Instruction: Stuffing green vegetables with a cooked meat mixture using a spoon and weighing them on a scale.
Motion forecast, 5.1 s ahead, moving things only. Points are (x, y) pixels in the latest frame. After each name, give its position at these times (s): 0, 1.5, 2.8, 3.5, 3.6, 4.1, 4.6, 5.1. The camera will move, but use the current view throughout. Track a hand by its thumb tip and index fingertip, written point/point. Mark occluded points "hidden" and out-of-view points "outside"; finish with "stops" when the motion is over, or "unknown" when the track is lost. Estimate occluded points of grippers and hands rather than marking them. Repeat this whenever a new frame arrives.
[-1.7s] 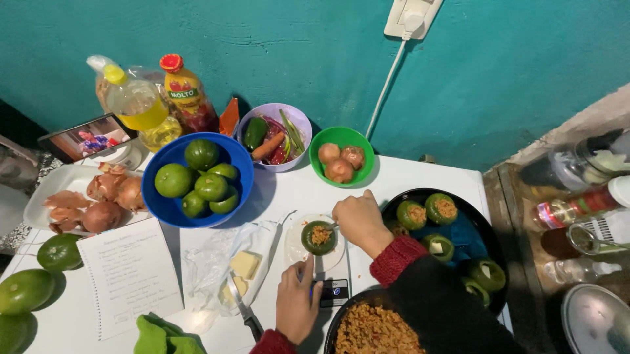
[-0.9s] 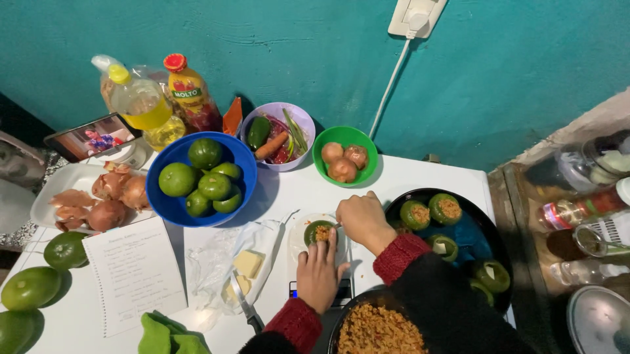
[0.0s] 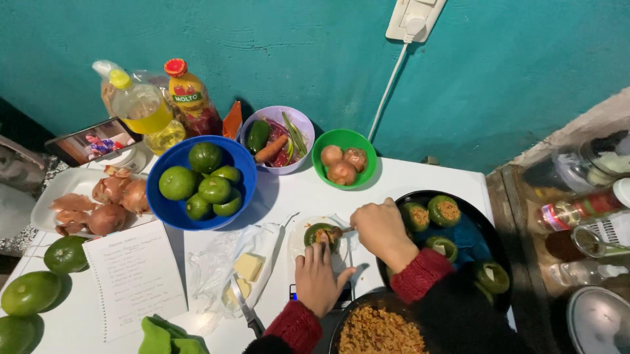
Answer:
metal spoon with white handle: (349, 229) (344, 255) (354, 244) (406, 311) (400, 316) (403, 327) (392, 282) (353, 232)
left hand: (356, 268)/(321, 237) (329, 271)/(311, 243) (334, 278)/(316, 249) (337, 341)/(330, 295) (335, 342)/(330, 298) (329, 345)/(331, 314) (313, 329)/(315, 305) (303, 291)/(301, 270)
right hand: (364, 225)/(358, 229) (354, 262)/(347, 260) (363, 248)/(361, 246) (403, 325)/(388, 314) (395, 320)/(385, 315) (403, 325)/(399, 322) (401, 281)/(397, 276) (359, 230)/(354, 228)

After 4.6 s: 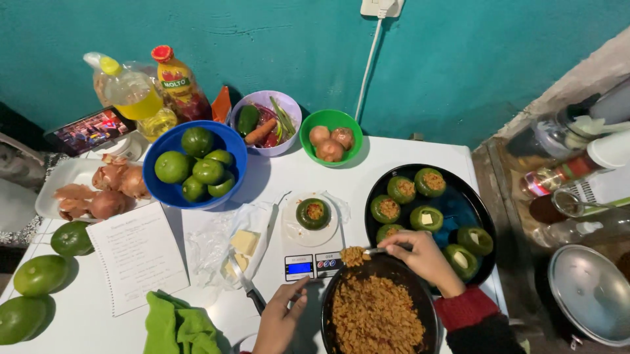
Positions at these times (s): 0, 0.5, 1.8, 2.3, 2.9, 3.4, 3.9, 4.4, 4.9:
metal spoon with white handle: (378, 251) (341, 207) (337, 198) (357, 203) (339, 219) (339, 216) (333, 222) stops
left hand: (305, 298)/(307, 277) (294, 264)/(292, 244) (327, 229)/(321, 208) (317, 227)/(315, 208) (322, 244)/(311, 219) (320, 246)/(308, 222) stops
right hand: (387, 249)/(383, 246) (346, 205)/(342, 204) (346, 200)/(337, 200) (365, 208)/(354, 206) (349, 227)/(339, 217) (346, 224)/(337, 217) (347, 234)/(333, 222) stops

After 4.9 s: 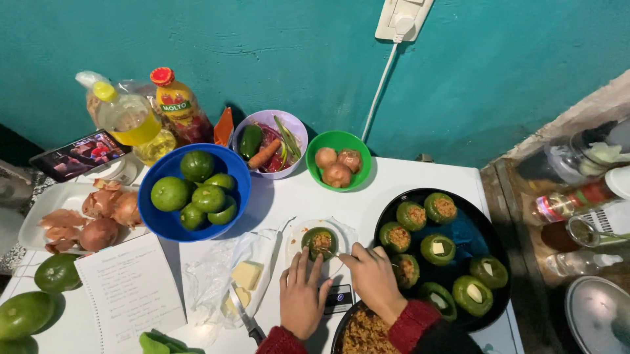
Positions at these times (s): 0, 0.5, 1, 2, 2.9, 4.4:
metal spoon with white handle: (344, 256) (347, 247) (350, 239) (355, 236) (432, 327) (408, 324)
left hand: (330, 280)/(319, 254) (331, 282)/(319, 255) (332, 283)/(318, 255) (325, 290)/(322, 268) (309, 329)/(313, 308) (309, 336)/(312, 317)
right hand: (358, 268)/(344, 254) (355, 253)/(345, 246) (362, 246)/(350, 240) (362, 239)/(357, 236) (425, 337)/(414, 318) (408, 326)/(403, 320)

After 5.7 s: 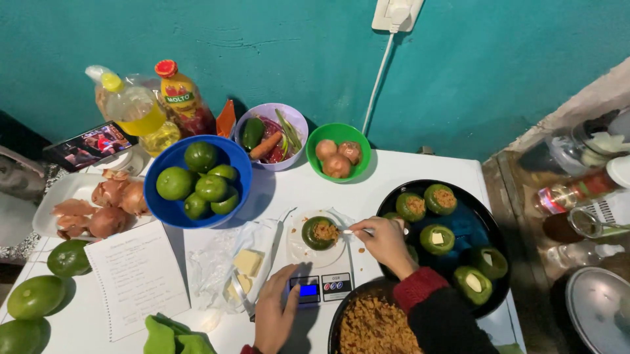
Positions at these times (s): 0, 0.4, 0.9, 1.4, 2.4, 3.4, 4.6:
metal spoon with white handle: (351, 231) (349, 223) (345, 224) (342, 220) (346, 235) (358, 243) (349, 235)
left hand: (297, 287)/(294, 267) (332, 260)/(327, 228) (347, 258)/(326, 224) (353, 261)/(329, 226) (335, 259)/(312, 229) (326, 264)/(312, 238) (332, 260)/(311, 235)
right hand: (355, 232)/(352, 230) (345, 224)/(339, 228) (350, 224)/(343, 223) (348, 219)/(343, 221) (353, 242)/(342, 230) (375, 250)/(360, 246) (357, 245)/(344, 233)

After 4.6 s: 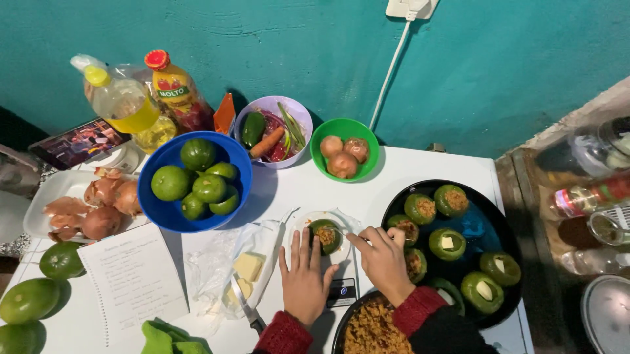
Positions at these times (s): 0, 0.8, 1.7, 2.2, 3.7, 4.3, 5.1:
left hand: (336, 263)/(314, 236) (338, 270)/(318, 242) (335, 272)/(318, 246) (330, 265)/(307, 240) (325, 268)/(310, 242) (287, 243)/(289, 224) (314, 236)/(314, 229)

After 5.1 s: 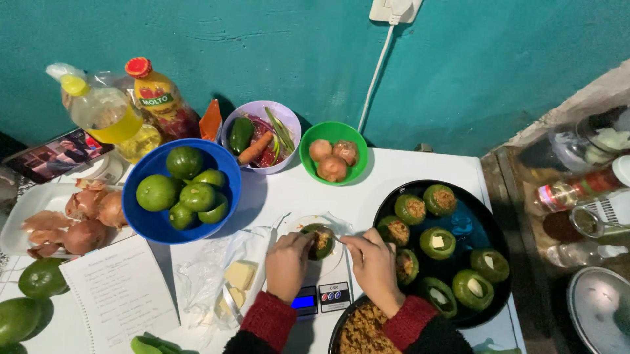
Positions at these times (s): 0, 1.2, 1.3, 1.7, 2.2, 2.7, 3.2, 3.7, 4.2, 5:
metal spoon with white handle: (345, 241) (346, 246) (344, 245) (346, 246) (346, 246) (346, 242) (434, 303) (464, 349) (411, 335) (401, 333)
left hand: (307, 243)/(307, 237) (305, 257)/(285, 229) (299, 263)/(277, 231) (295, 269)/(273, 235) (303, 265)/(278, 231) (309, 282)/(294, 245) (255, 321)/(235, 285) (254, 333)/(241, 302) (279, 332)/(271, 299) (287, 340)/(288, 315)
right hand: (350, 246)/(344, 239) (350, 255)/(339, 243) (349, 257)/(337, 244) (353, 259)/(340, 243) (351, 256)/(341, 243) (350, 252)/(341, 239) (432, 311)/(429, 294) outside/(460, 349) (397, 340)/(384, 322) (395, 337)/(391, 327)

